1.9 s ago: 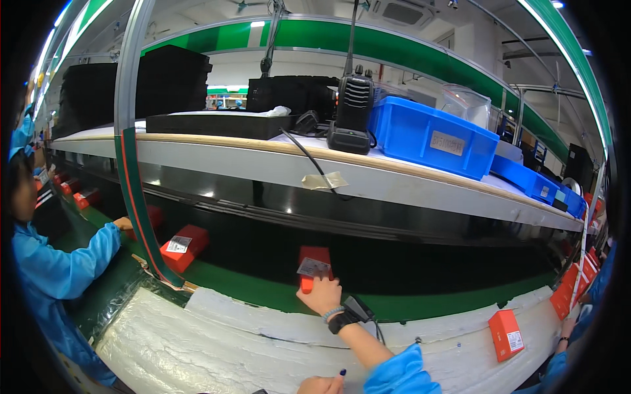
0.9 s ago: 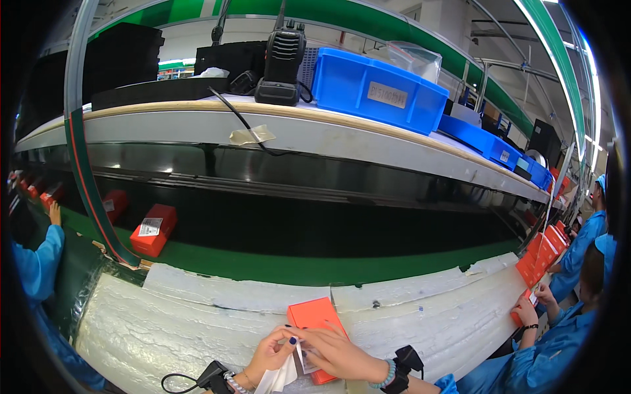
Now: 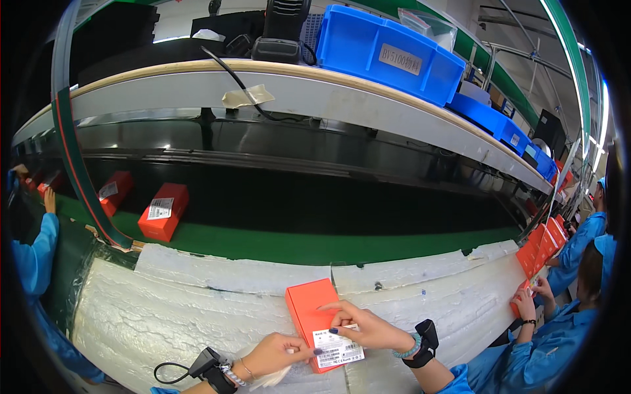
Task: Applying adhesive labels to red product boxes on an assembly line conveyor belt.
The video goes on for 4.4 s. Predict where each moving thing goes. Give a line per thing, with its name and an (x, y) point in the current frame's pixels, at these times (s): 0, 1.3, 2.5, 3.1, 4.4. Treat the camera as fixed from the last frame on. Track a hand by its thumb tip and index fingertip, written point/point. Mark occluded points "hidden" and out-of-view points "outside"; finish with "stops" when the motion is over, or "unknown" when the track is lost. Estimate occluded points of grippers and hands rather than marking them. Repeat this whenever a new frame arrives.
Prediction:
white barcode label: (338, 347) (330, 349) (491, 291) (491, 291) hidden
white label backing papers: (269, 375) (271, 380) (274, 363) hidden hidden
left hand: (310, 349)/(310, 356) (312, 363)/(308, 367) (287, 326)/(286, 337) outside (239, 310)/(247, 297)
right hand: (338, 332)/(321, 308) (330, 334)/(310, 320) (370, 319)/(367, 300) (369, 322)/(367, 304) outside

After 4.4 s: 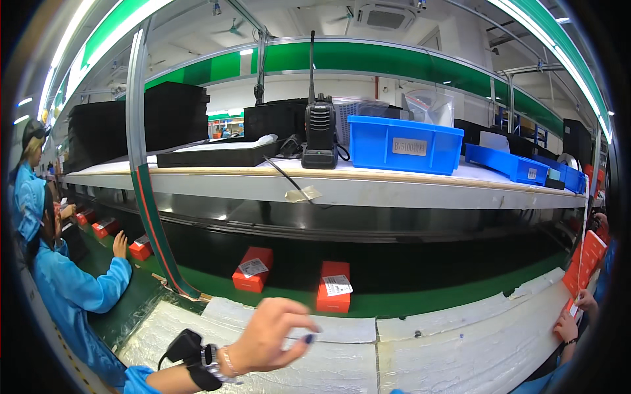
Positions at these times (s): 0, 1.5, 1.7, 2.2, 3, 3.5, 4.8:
red product box: (334, 286) (359, 282) (363, 284) (372, 320) (369, 347) stops
white barcode label: (337, 286) (360, 277) (363, 280) (368, 309) (355, 350) (353, 346) (367, 340)
left hand: (307, 338)/(314, 326) (346, 387)/(351, 382) (345, 380)/(349, 375) (343, 369)/(344, 367) (355, 382)/(361, 380) (351, 381)/(361, 379) (365, 392)/(349, 390)
right hand: outside (349, 315)/(358, 299) (355, 307)/(373, 288) (365, 352)/(382, 331) (369, 382)/(357, 366) (366, 382)/(353, 367) (380, 365)/(370, 349)

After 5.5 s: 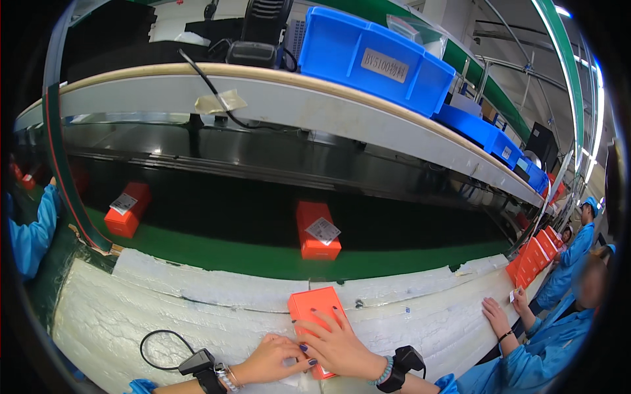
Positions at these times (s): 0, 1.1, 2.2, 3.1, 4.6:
red product box: (321, 327) (510, 304) (510, 304) (510, 304) hidden
red product box: (317, 230) (340, 242) (340, 328) (340, 328) (449, 299)
white barcode label: (322, 230) (348, 242) (330, 372) (354, 344) (459, 312)
left hand: (308, 365)/(302, 365) (303, 365)/(297, 363) (316, 366)/(317, 355) (291, 371)/(286, 366) (298, 374)/(310, 358)
right hand: (312, 347)/(299, 332) (329, 263)/(350, 244) (325, 363)/(303, 343) (351, 343)/(339, 314) (417, 304)/(418, 296)

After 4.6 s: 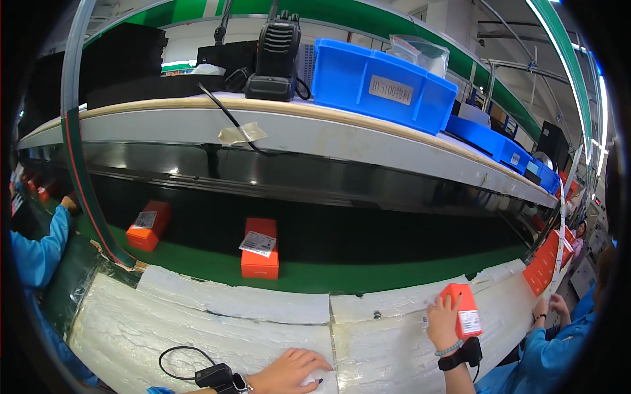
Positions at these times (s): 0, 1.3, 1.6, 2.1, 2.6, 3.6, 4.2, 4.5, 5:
red product box: (460, 309) (526, 310) (526, 310) (526, 310) (526, 310) (526, 310) hidden hidden hidden
red product box: (260, 248) (333, 338) (332, 337) (332, 337) (332, 337) (332, 337) (390, 322) (474, 305) (524, 299)
white barcode label: (469, 321) (493, 312) hidden hidden hidden hidden hidden hidden hidden
white barcode label: (257, 244) (329, 349) (322, 366) (382, 329) (346, 355) (341, 358) (451, 327) (475, 314) (501, 308)
left hand: (315, 383)/(327, 368) (304, 346)/(303, 342) (306, 354)/(311, 349) (271, 321)/(282, 324) (297, 378)/(301, 375) (306, 392)/(321, 379) (312, 393)/(320, 381) (310, 382)/(315, 365) (310, 383)/(317, 369)
right hand: (431, 316)/(432, 307) (336, 380)/(344, 347) (325, 358)/(312, 337) (379, 331)/(396, 315) (339, 345)/(326, 327) (331, 347)/(321, 336) (338, 343)/(331, 330) (433, 314)/(432, 302) (326, 343)/(322, 326)

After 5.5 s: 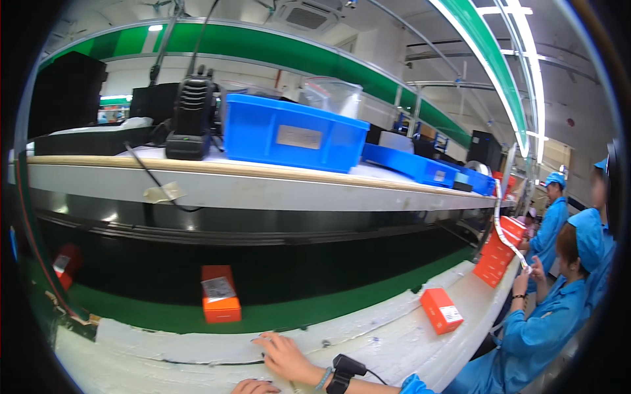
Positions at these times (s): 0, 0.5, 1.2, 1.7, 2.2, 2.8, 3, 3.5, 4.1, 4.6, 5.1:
red product box: (220, 294) (230, 291) (283, 376) (285, 376) (285, 376) (285, 376) (285, 376) (285, 376) (285, 376) (285, 376) (293, 372)
white barcode label: (218, 288) (226, 287) (274, 383) outside outside (309, 384) (300, 386) (294, 388) (294, 391) outside (390, 357)
left hand: outside outside (245, 371)/(246, 367) (272, 393)/(273, 388) (246, 378)/(257, 372) (249, 393)/(252, 388) outside outside/(261, 388) outside outside outside
right hand: (267, 357)/(255, 340) (224, 312)/(240, 292) outside/(294, 383) outside/(293, 384) (296, 391)/(285, 381) (314, 373)/(298, 351) (301, 380)/(279, 361) (299, 381)/(279, 365) (300, 382)/(279, 368) (299, 384)/(283, 372) (284, 392)/(274, 382)

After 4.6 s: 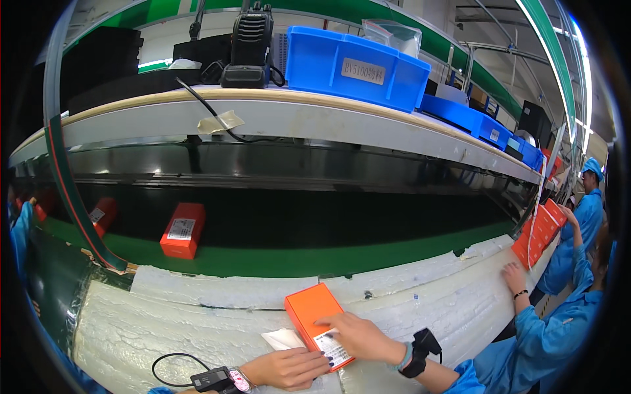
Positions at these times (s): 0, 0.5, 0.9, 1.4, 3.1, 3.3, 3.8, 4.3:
red product box: (321, 326) (334, 322) (527, 285) stops
red product box: (183, 230) (183, 230) (183, 230) (183, 230) (183, 230) (183, 230) (183, 230) (300, 228)
white barcode label: (333, 348) (434, 315) (483, 287) (483, 287) hidden hidden hidden hidden
white barcode label: (181, 229) (181, 229) (181, 229) (181, 229) (181, 229) (181, 229) (181, 229) (304, 226)
white label backing papers: (283, 340) (286, 338) (287, 336) (287, 334) hidden hidden (287, 325) (280, 325)
left hand: (314, 378)/(328, 365) (310, 373)/(317, 365) (303, 353)/(307, 338) (297, 347)/(286, 310) (290, 349)/(290, 329) (291, 351)/(289, 325) (287, 337)/(295, 323) (290, 333)/(290, 324)
right hand: (334, 336)/(321, 322) (318, 344)/(310, 332) (411, 294)/(411, 281) (344, 317)/(337, 302) (336, 317)/(331, 301) (337, 317)/(332, 301) (320, 293)/(324, 272) (287, 253)/(303, 239)

